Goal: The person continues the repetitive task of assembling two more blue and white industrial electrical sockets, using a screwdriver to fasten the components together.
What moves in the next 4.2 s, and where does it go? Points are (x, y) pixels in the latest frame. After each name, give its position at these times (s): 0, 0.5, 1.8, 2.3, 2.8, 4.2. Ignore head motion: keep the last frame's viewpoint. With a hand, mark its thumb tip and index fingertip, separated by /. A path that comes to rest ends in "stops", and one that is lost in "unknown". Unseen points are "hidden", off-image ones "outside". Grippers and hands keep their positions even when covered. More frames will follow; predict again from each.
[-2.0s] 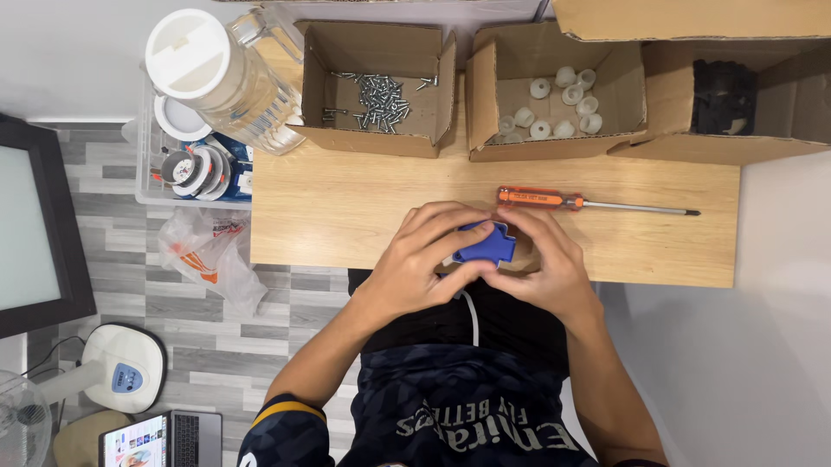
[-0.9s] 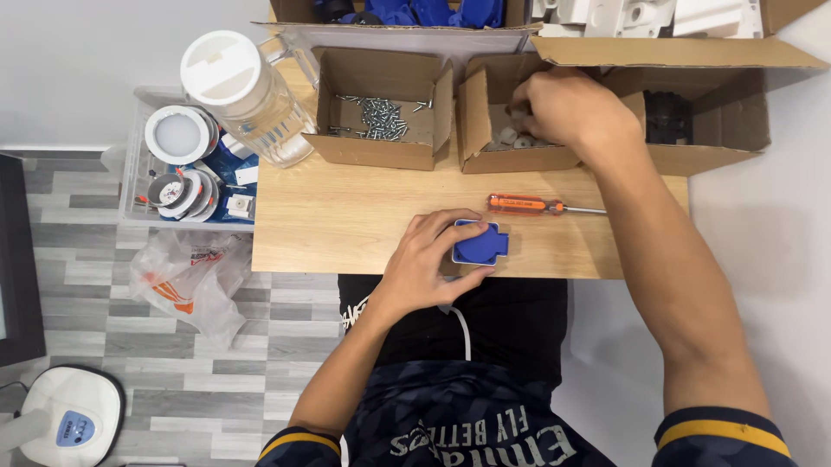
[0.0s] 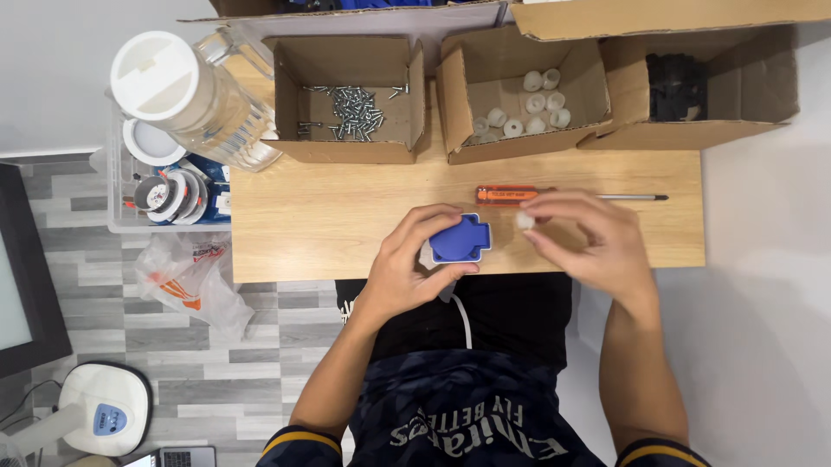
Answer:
white rubber grommet: (525, 221) (499, 241) (495, 242) (489, 244) (494, 243) hidden
orange-handled screwdriver: (558, 196) (558, 196) (558, 196) (558, 196) (558, 196) (612, 207)
left hand: (477, 268)/(461, 215) (478, 263)/(459, 212) (473, 268)/(456, 220) (468, 272)/(448, 221) (475, 279)/(458, 234) (478, 272)/(457, 228)
right hand: (525, 233)/(523, 214) (499, 249)/(499, 236) (493, 248)/(493, 236) (490, 248)/(489, 235) (496, 246)/(500, 229) (610, 212)/(637, 182)

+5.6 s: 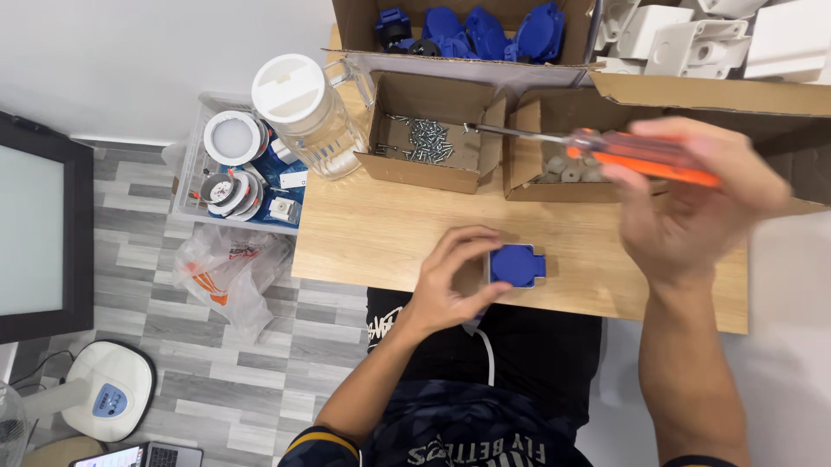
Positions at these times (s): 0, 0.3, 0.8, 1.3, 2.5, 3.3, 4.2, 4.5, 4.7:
orange-handled screwdriver: (578, 143) (655, 222) (644, 281) (648, 280) (621, 280) (667, 311) (605, 230) (601, 225) (610, 234)
small silver screw: (467, 127) (477, 183) (474, 246) (457, 242) (461, 252) (497, 289) (546, 256) stops
left hand: (509, 287)/(499, 243) (464, 239)/(458, 220) (481, 246)/(480, 234) (454, 247)/(459, 235) (462, 255)/(463, 249) (515, 311)/(506, 274) (548, 305)/(540, 248) stops
right hand: (610, 162)/(700, 145) (726, 254)/outside (713, 326)/(812, 311) (719, 317)/(810, 307) (677, 308)/(752, 328) (803, 347)/(782, 298) (639, 234)/(709, 171) (608, 236)/(690, 137) (582, 206)/(670, 126)

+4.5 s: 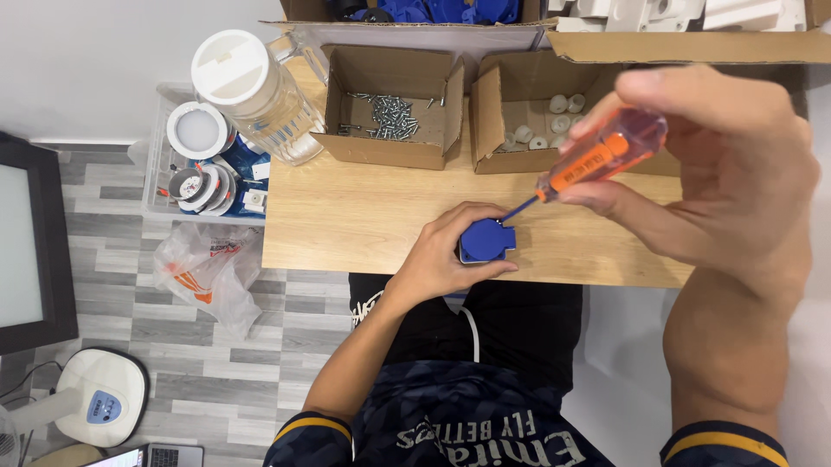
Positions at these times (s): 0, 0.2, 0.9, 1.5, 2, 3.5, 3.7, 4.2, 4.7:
orange-handled screwdriver: (554, 184) (566, 193) (563, 193) (560, 176) (566, 201) (546, 185) (551, 197) (551, 189) (542, 206)
right hand: (562, 195)/(631, 78) (535, 166)/(615, 71) (579, 203)/(578, 113) (491, 192)/(583, 90) (552, 187)/(571, 106) (534, 173)/(556, 86) (575, 204)/(564, 105) (499, 159)/(567, 103) (576, 219)/(555, 140)

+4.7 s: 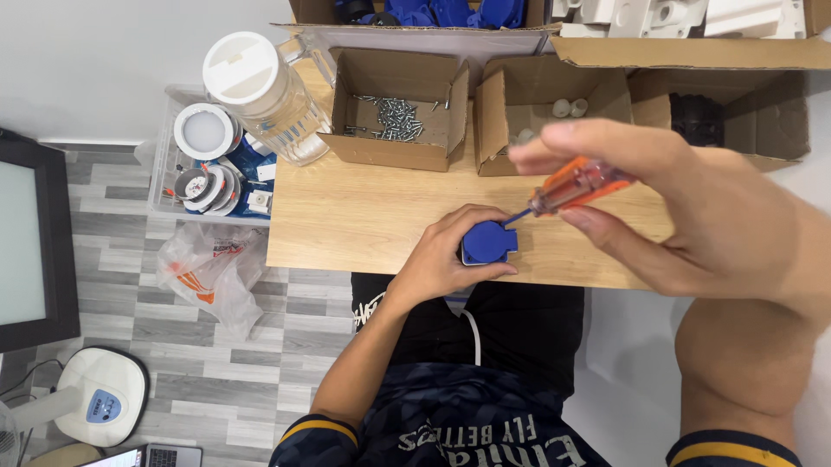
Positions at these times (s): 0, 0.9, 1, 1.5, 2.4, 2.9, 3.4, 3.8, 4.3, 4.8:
orange-handled screwdriver: (545, 201) (534, 189) (537, 195) (544, 188) (538, 194) (538, 210) (594, 182) (473, 109) (473, 104) (479, 111)
left hand: (514, 274)/(506, 219) (511, 274)/(503, 218) (513, 273)/(504, 218) (511, 275)/(502, 219) (514, 271)/(502, 219) (525, 267)/(496, 217) (522, 264)/(494, 217) (521, 260)/(490, 204) (518, 260)/(489, 202) (516, 256)/(485, 201)
right hand: (578, 214)/(559, 136) (550, 182)/(551, 114) (570, 205)/(562, 125) (511, 153)/(564, 107) (524, 204)/(550, 122) (537, 211)/(572, 151) (643, 194)/(658, 178) (484, 126)/(526, 99) (484, 118)/(512, 97) (483, 125)/(518, 107)

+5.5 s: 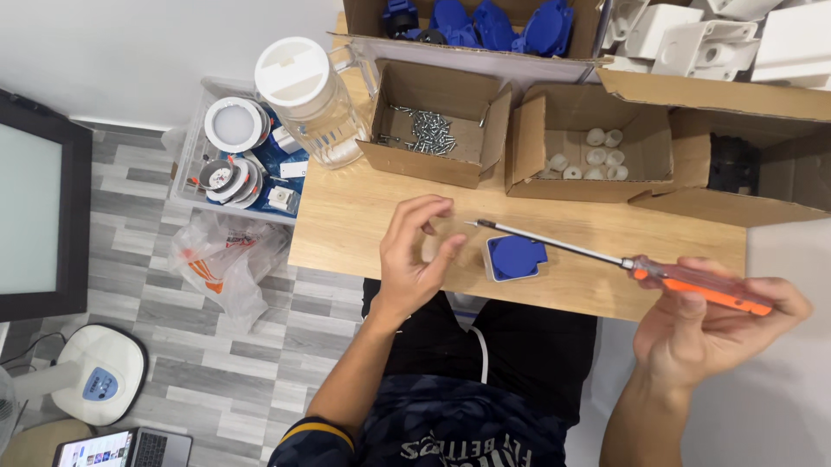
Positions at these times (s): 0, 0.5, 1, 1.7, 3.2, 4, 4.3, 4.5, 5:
blue and white industrial socket: (515, 257) (515, 257) (515, 257) (515, 257) (529, 274) stops
orange-handled screwdriver: (639, 269) (637, 284) (638, 295) (658, 310) (626, 249) (614, 236) (622, 248) (630, 245) (604, 255)
small silver screw: (471, 223) (479, 244) (475, 250) (490, 283) (563, 253) (552, 258) stops
left hand: (463, 236)/(448, 205) (494, 258)/(489, 233) (487, 258)/(487, 243) (483, 280)/(494, 279) (562, 312)/(563, 258) (557, 310)/(556, 256) stops
right hand: (694, 294)/(755, 287) (684, 301)/(729, 300) (683, 320)/(738, 316) (712, 334)/(792, 304) (689, 263)/(764, 193) (641, 251)/(678, 142) (633, 271)/(694, 168) (581, 234)/(688, 178) (636, 270)/(639, 175)

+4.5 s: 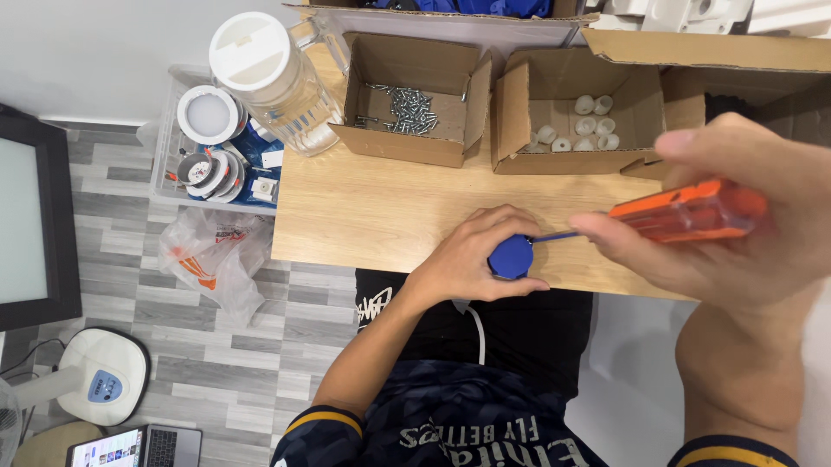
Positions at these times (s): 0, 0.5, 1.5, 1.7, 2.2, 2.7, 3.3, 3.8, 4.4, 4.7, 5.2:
orange-handled screwdriver: (617, 219) (588, 233) (594, 238) (600, 228) (584, 227) (591, 224) (582, 210) (604, 229) (592, 230) (603, 209) (599, 228)
small silver screw: (532, 240) (530, 241) (532, 245) (534, 244) (535, 244) (536, 242) (536, 241) (534, 243) (545, 241) (546, 241) (552, 244)
right hand: (566, 210)/(676, 143) (623, 246)/(621, 143) (632, 259)/(607, 190) (596, 249)/(648, 142) (562, 222)/(617, 162) (575, 221)/(638, 131) (603, 220)/(637, 131) (576, 205)/(666, 136) (614, 244)/(651, 154) (551, 215)/(672, 118) (648, 237)/(649, 191)

